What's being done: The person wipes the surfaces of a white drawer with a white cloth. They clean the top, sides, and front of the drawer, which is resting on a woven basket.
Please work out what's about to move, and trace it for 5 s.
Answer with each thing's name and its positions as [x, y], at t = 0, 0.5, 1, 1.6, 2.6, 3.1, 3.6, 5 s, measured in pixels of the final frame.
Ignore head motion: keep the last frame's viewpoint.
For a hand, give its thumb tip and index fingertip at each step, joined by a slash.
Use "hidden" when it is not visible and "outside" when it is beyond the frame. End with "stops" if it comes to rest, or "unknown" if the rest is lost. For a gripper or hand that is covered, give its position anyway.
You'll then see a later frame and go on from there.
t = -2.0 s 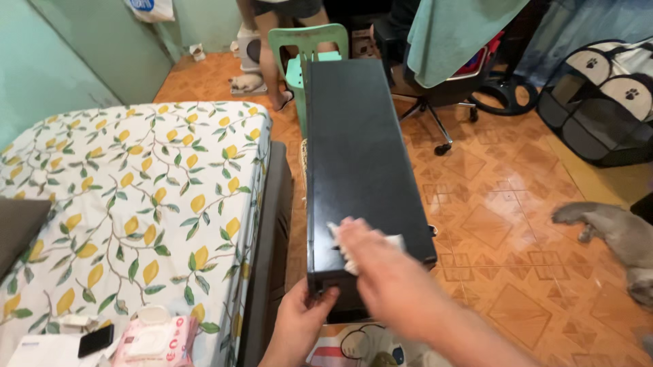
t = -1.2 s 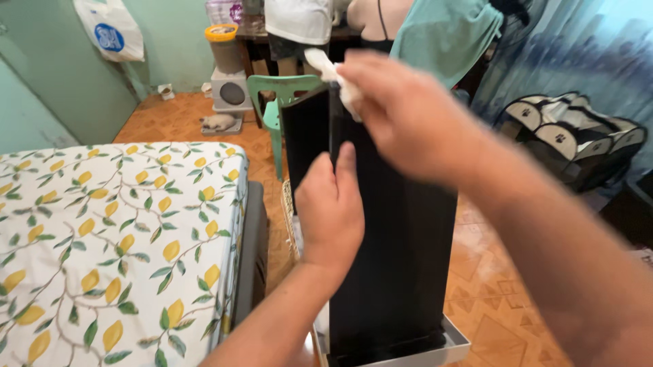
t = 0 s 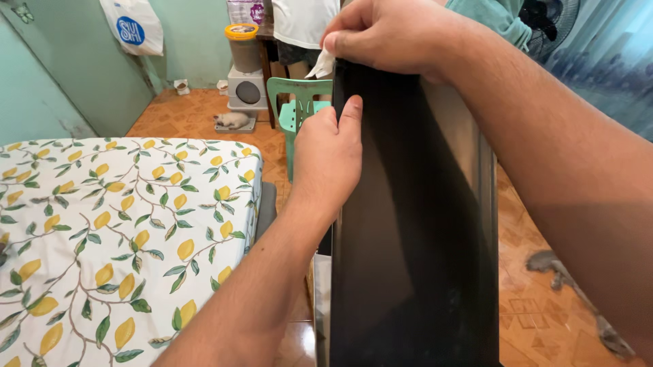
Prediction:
black drawer with white front: [413, 214] [413, 221] [426, 203] [408, 199] [455, 169] [436, 165] [369, 195] [392, 201]
white cloth wipe: [323, 63] [360, 79] [366, 59] [424, 44] [513, 84] [470, 77] [381, 131] [320, 155]
left hand: [356, 98]/[342, 140] [363, 111]/[356, 121] [361, 119]/[361, 115] [415, 81]/[410, 73] [376, 103]/[355, 97] [346, 87]/[356, 78] [266, 127]/[280, 120] [282, 131]/[281, 117]
right hand: [335, 45]/[334, 48] [378, 148]/[362, 99] [372, 91]/[361, 57] [435, 64]/[425, 29] [505, 97]/[507, 75] [466, 89]/[465, 63] [387, 137]/[384, 109] [340, 158]/[328, 131]

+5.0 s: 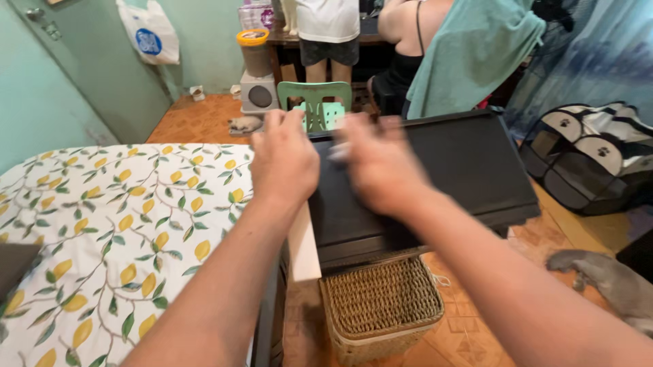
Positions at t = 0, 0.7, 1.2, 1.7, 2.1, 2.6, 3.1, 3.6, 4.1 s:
black drawer with white front: [413, 194] [393, 188] [390, 182] [409, 189] [410, 179] [412, 177] [414, 179] [407, 169] [408, 172]
white cloth wipe: [340, 152] [463, 118] [471, 94] [311, 135] [306, 161] [319, 195] [336, 158] [356, 258] [373, 173]
left hand: [303, 130]/[301, 116] [292, 144]/[281, 112] [286, 130]/[267, 110] [278, 119]/[269, 115] [266, 121]/[265, 127] [277, 115]/[275, 123] [276, 115]/[273, 122] [277, 110]/[274, 118] [277, 110]/[278, 117]
right hand: [360, 154]/[347, 128] [470, 121]/[471, 97] [479, 93]/[477, 88] [330, 184]/[315, 139] [323, 196]/[304, 159] [342, 222]/[327, 173] [340, 207]/[329, 171] [365, 248]/[320, 231] [391, 170]/[371, 127]

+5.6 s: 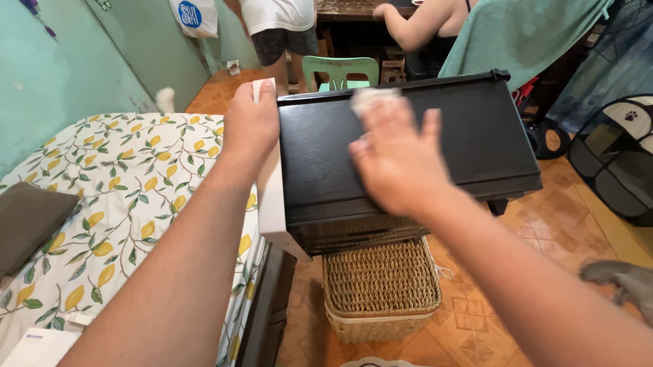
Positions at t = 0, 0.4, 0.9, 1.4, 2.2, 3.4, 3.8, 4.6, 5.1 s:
black drawer with white front: [393, 163] [385, 162] [380, 158] [383, 161] [399, 160] [384, 156] [391, 156] [388, 165] [400, 152]
white cloth wipe: [371, 102] [480, 97] [441, 116] [508, 153] [289, 114] [461, 133] [287, 158] [366, 129] [227, 92]
left hand: [265, 79]/[262, 90] [280, 85]/[265, 88] [275, 85]/[262, 87] [277, 86]/[264, 94] [278, 86]/[263, 89] [278, 80]/[263, 84] [276, 84]/[263, 86] [246, 83]/[259, 88] [252, 89]/[273, 91]
right hand: [372, 141]/[380, 105] [442, 134]/[476, 102] [427, 158]/[437, 127] [527, 116]/[517, 136] [281, 170]/[275, 128] [436, 182]/[455, 149] [302, 217]/[287, 178] [386, 117]/[375, 96] [241, 99]/[227, 74]

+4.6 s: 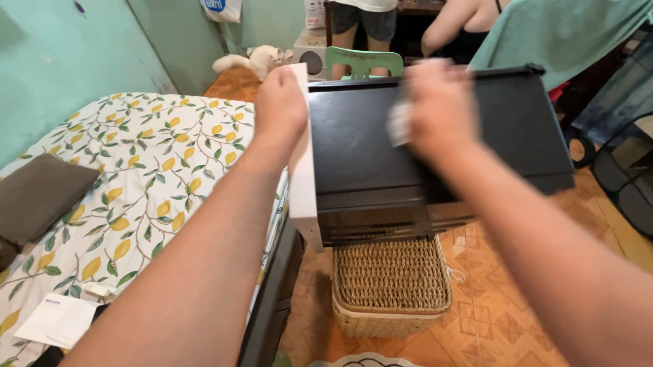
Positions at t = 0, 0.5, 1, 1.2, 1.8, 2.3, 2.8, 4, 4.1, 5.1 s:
black drawer with white front: [418, 158] [434, 145] [435, 144] [423, 147] [417, 148] [428, 150] [432, 142] [401, 135] [402, 133] [419, 140]
white cloth wipe: [400, 120] [272, 71] [308, 55] [275, 110] [302, 141] [289, 129] [285, 63] [281, 88] [283, 99] [288, 52]
left hand: [285, 65]/[295, 72] [292, 71]/[311, 75] [310, 57]/[330, 64] [321, 52]/[334, 63] [331, 57]/[351, 71] [332, 61]/[346, 67] [336, 55]/[351, 64] [305, 50]/[327, 62] [306, 50]/[326, 63] [325, 67]/[337, 69]
right hand: [422, 110]/[413, 87] [285, 78]/[273, 52] [301, 107]/[302, 64] [308, 167]/[289, 113] [296, 199]/[296, 145] [281, 182]/[290, 132] [280, 128]/[295, 81] [268, 147]/[278, 101] [272, 161]/[281, 115] [288, 112]/[288, 67]

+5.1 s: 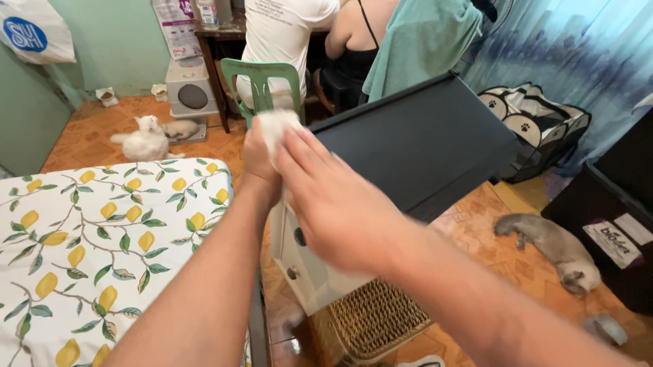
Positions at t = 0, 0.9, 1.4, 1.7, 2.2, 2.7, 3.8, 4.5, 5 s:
black drawer with white front: [393, 173] [390, 180] [413, 200] [427, 217] [452, 255] [369, 193] [366, 214] [330, 238] [333, 233]
white cloth wipe: [278, 131] [299, 165] [298, 123] [314, 146] [355, 212] [410, 220] [468, 246] [370, 232] [414, 231]
left hand: [275, 121]/[282, 117] [257, 110]/[281, 119] [303, 150]/[319, 145] [299, 177]/[315, 191] [313, 193]/[326, 215] [331, 185]/[339, 209] [339, 283]/[341, 278] [373, 289]/[366, 280] [372, 306]/[358, 299]
right hand: [297, 199]/[281, 147] [311, 241]/[300, 185] [314, 191]/[297, 140] [323, 186]/[320, 170] [358, 227]/[349, 208] [415, 250]/[391, 226] [472, 246]/[465, 243] [371, 243]/[372, 235] [402, 230]/[403, 224]

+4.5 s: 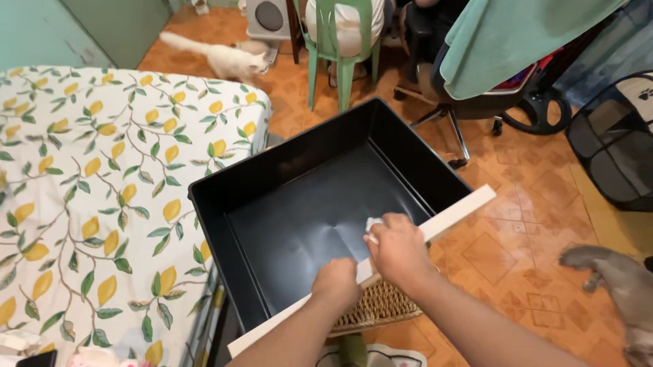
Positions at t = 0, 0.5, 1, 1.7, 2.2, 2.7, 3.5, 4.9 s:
white cloth wipe: [373, 228] [429, 245] [420, 247] [388, 245] [394, 244] [385, 263] [396, 250] [382, 269]
left hand: [354, 290]/[353, 277] [339, 310]/[331, 295] [368, 318]/[362, 309] [378, 292]/[375, 298] [377, 312]/[371, 288] [378, 317]/[372, 293] [379, 308]/[371, 292] [369, 312]/[370, 268]
right hand: [368, 241]/[375, 233] [413, 239]/[420, 232] [411, 218]/[416, 218] [394, 283]/[390, 257] [393, 262]/[401, 257] [382, 285]/[391, 268] [387, 254]/[400, 246] [381, 273]/[389, 266]

